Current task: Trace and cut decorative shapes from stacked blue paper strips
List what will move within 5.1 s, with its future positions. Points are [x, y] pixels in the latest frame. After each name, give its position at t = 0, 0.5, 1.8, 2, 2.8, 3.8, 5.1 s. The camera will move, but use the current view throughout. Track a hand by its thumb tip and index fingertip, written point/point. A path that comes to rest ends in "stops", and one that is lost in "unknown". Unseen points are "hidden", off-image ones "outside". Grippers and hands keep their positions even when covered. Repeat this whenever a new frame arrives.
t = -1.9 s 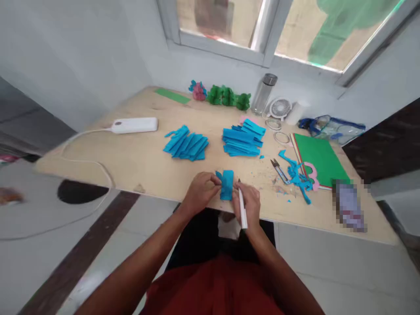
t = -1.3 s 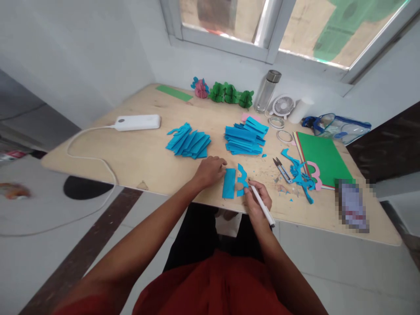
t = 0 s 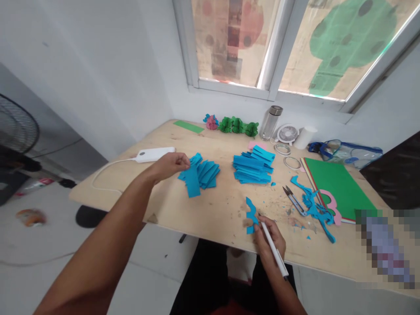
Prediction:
white marker pen: [274, 249] [272, 249] [286, 254] [295, 253] [283, 255] [279, 246] [257, 243]
blue cut-out paper template: [251, 215] [251, 215] [263, 216] [269, 213] [260, 219] [256, 215] [244, 215]
folded blue paper strip: hidden hidden [248, 186] [245, 216] [241, 224] [244, 215] [243, 213]
right hand: [256, 227]/[258, 220] [255, 227]/[255, 221] [267, 227]/[267, 224] [273, 227]/[274, 222] [265, 232]/[266, 225] [261, 226]/[261, 220] [250, 224]/[245, 217]

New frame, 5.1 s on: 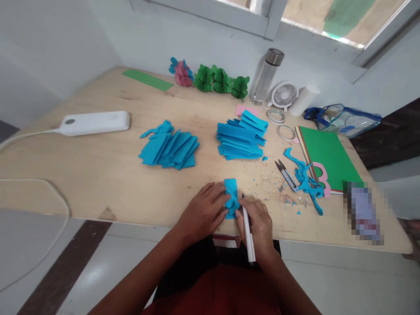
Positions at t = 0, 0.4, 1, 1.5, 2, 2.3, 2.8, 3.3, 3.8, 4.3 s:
left hand: [226, 208]/[233, 201] [226, 208]/[233, 199] [227, 213]/[233, 204] [227, 218]/[234, 208] [226, 214]/[233, 206] stops
right hand: [239, 211]/[234, 203] [240, 211]/[233, 202] [240, 211]/[236, 202] [239, 221]/[234, 205] stops

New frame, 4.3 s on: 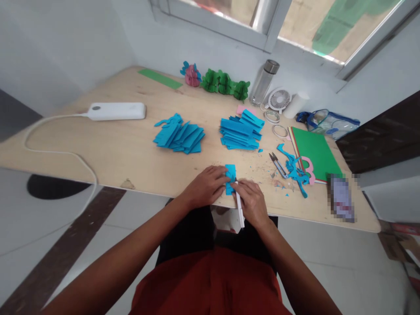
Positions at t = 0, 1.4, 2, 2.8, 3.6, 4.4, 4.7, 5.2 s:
white marker pen: [240, 207] [239, 206] [237, 194] [235, 194] stops
right hand: [236, 193]/[227, 184] [237, 192]/[228, 181] [234, 184]/[229, 170] stops

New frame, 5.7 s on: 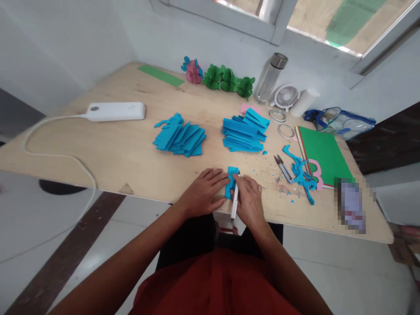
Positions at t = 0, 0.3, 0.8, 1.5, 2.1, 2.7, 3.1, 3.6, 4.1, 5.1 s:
left hand: [224, 198]/[232, 181] [225, 200]/[232, 184] [225, 199]/[233, 185] [222, 195]/[231, 186] [221, 194]/[230, 183] [222, 196]/[231, 184] [222, 196]/[230, 185] [222, 196]/[230, 185] [222, 195]/[230, 183] [221, 184]/[230, 176]

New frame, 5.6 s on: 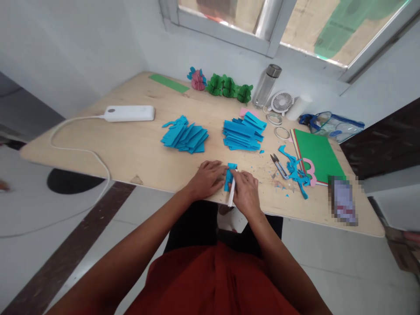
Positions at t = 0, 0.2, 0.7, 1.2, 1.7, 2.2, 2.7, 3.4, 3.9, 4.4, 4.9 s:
white marker pen: [232, 190] [231, 190] [232, 190] [253, 178] [248, 161] [244, 166] stops
right hand: [235, 186]/[230, 170] [235, 186]/[230, 170] [234, 186]/[230, 171] [243, 171]/[239, 164] [237, 159]/[236, 161] [234, 161]/[231, 159] [234, 161]/[231, 159] [236, 161]/[236, 163] stops

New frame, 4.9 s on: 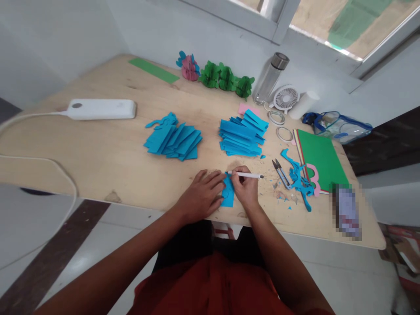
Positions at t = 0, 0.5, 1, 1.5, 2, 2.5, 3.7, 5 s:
white marker pen: [245, 174] [246, 176] [250, 183] [251, 184] [253, 191] [260, 214] [258, 212] [255, 215]
right hand: [234, 174]/[232, 175] [234, 175]/[233, 176] [238, 181]/[236, 182] [238, 183]/[236, 184] [241, 188]/[239, 190] [250, 201]/[245, 193] [250, 203]/[246, 198] [248, 205]/[245, 200]

